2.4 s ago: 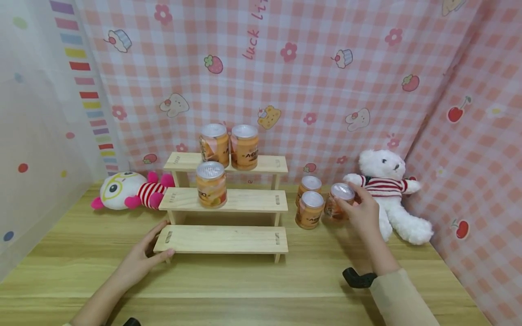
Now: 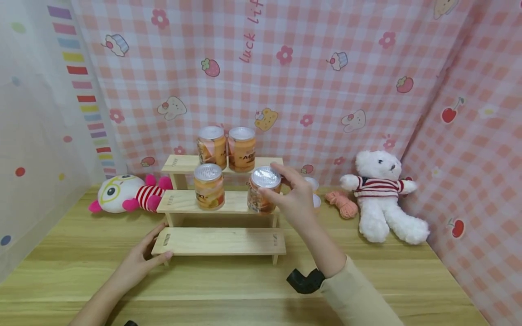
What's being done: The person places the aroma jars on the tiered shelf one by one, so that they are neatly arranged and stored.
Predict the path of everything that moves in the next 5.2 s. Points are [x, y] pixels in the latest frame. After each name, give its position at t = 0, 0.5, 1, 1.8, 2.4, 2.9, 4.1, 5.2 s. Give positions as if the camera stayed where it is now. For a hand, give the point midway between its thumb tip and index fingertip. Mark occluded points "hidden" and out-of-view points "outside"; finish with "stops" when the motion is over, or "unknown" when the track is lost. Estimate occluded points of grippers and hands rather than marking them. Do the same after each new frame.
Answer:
orange aroma jar with silver lid: [263, 189] [250, 187] [245, 187] stops
right hand: [263, 176] [250, 172] [244, 172] [241, 171] [248, 174] [275, 184] [310, 197] [307, 199]

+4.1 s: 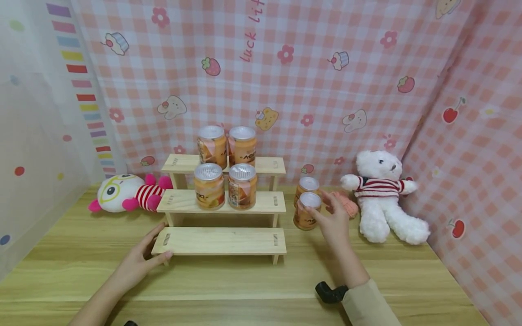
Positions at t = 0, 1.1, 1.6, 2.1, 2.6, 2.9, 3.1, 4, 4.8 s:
orange aroma jar with silver lid: [308, 211] [308, 211] [309, 212] [312, 209] [313, 210] [309, 212] [306, 213] [262, 226] [221, 231]
right hand: [310, 197] [307, 199] [309, 199] [311, 198] [313, 197] [309, 199] [306, 200] [262, 214] [219, 218]

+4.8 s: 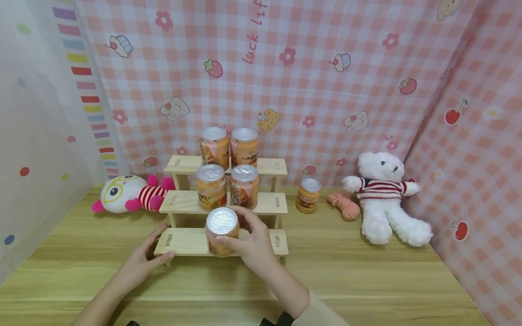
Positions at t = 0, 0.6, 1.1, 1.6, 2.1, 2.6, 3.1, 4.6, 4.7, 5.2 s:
orange aroma jar with silver lid: [223, 232] [209, 233] stops
right hand: [221, 219] [209, 220] [208, 217] [209, 217] [221, 224] [247, 230] [274, 219] [310, 187] stops

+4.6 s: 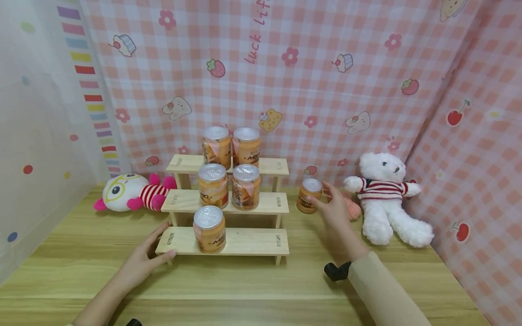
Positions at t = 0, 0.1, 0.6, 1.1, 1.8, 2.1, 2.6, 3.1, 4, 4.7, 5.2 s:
orange aroma jar with silver lid: [309, 196] [309, 196] [309, 196] [310, 196] [312, 199] [314, 200] [316, 209] [298, 220] [253, 229] [245, 231] [245, 230]
right hand: [311, 188] [311, 187] [310, 185] [310, 186] [311, 189] [314, 190] [315, 199] [299, 211] [253, 220] [246, 220] [245, 218]

